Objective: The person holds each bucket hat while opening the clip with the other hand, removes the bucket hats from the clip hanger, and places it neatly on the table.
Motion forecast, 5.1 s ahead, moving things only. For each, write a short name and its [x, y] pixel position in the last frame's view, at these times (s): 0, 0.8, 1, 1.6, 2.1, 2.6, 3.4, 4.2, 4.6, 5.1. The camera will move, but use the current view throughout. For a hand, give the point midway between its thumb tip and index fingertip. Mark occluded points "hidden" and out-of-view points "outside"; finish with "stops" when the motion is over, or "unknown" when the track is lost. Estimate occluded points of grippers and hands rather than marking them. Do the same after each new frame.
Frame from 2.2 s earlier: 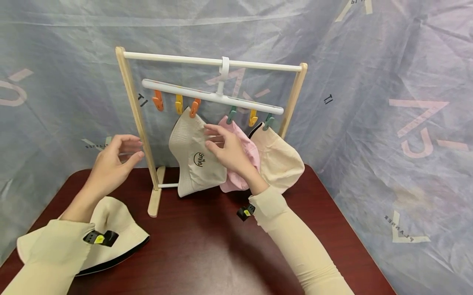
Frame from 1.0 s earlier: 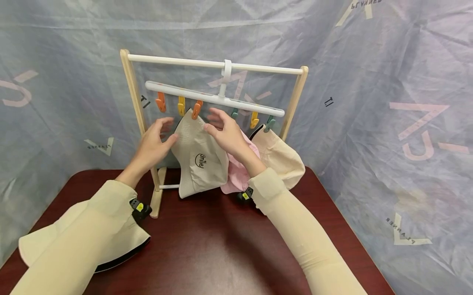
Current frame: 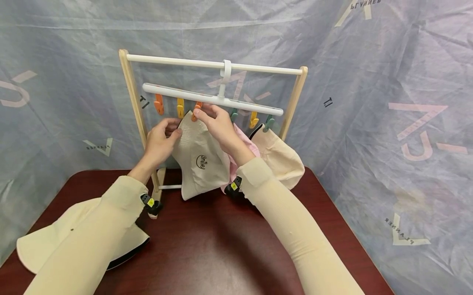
beige Smile bucket hat: [200, 157] [202, 160] [203, 162] [205, 163] [205, 167] [205, 168] [204, 170] [203, 174] [202, 175] [200, 177]
left hand: [181, 124] [183, 127] [185, 129] [188, 131] [188, 135] [188, 136] [188, 138] [186, 141] [185, 143] [183, 145]

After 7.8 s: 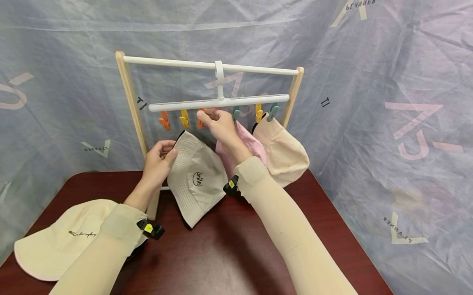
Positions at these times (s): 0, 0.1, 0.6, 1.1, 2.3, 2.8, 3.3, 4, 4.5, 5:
beige Smile bucket hat: [197, 177] [197, 177] [196, 177] [195, 177] [194, 177] [193, 177] [192, 177] [187, 177] [183, 178] [180, 178]
white hanger with colored clips: [220, 102] [220, 102] [219, 102] [218, 102] [208, 98] stops
left hand: [176, 146] [177, 146] [176, 146] [175, 146] [172, 146] [169, 147] [165, 149] [155, 152] [150, 155] [144, 157]
right hand: [198, 112] [198, 112] [198, 112] [196, 111] [198, 115] [214, 130] [222, 152] [224, 169] [223, 174] [221, 179]

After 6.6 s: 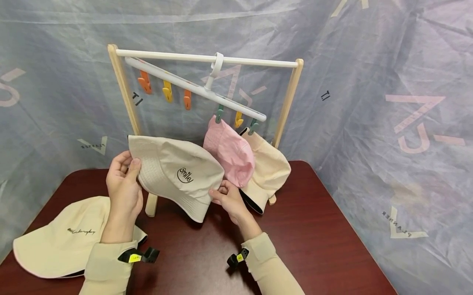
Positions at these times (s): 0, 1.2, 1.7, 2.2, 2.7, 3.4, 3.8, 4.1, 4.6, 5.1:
beige Smile bucket hat: [177, 173] [178, 173] [178, 175] [180, 177] [182, 180] [178, 189] [176, 195] [172, 201] [168, 206] [167, 211]
left hand: [136, 154] [131, 158] [131, 162] [134, 168] [135, 176] [125, 194] [121, 205] [120, 211] [109, 218] [113, 231]
right hand: [210, 189] [216, 184] [217, 183] [219, 182] [220, 181] [215, 185] [213, 184] [209, 186] [203, 187] [200, 187]

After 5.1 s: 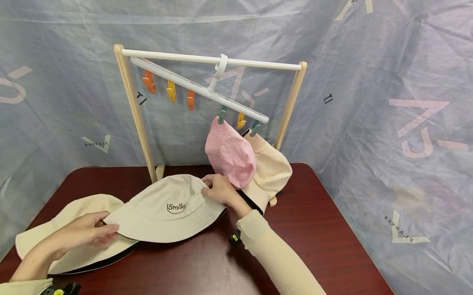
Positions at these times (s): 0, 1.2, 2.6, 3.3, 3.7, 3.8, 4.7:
left hand: [114, 229] [115, 232] [117, 220] [129, 199] [143, 178] [145, 175] [183, 138]
right hand: [202, 187] [202, 193] [204, 190] [206, 166] [217, 138] [218, 134] [223, 117]

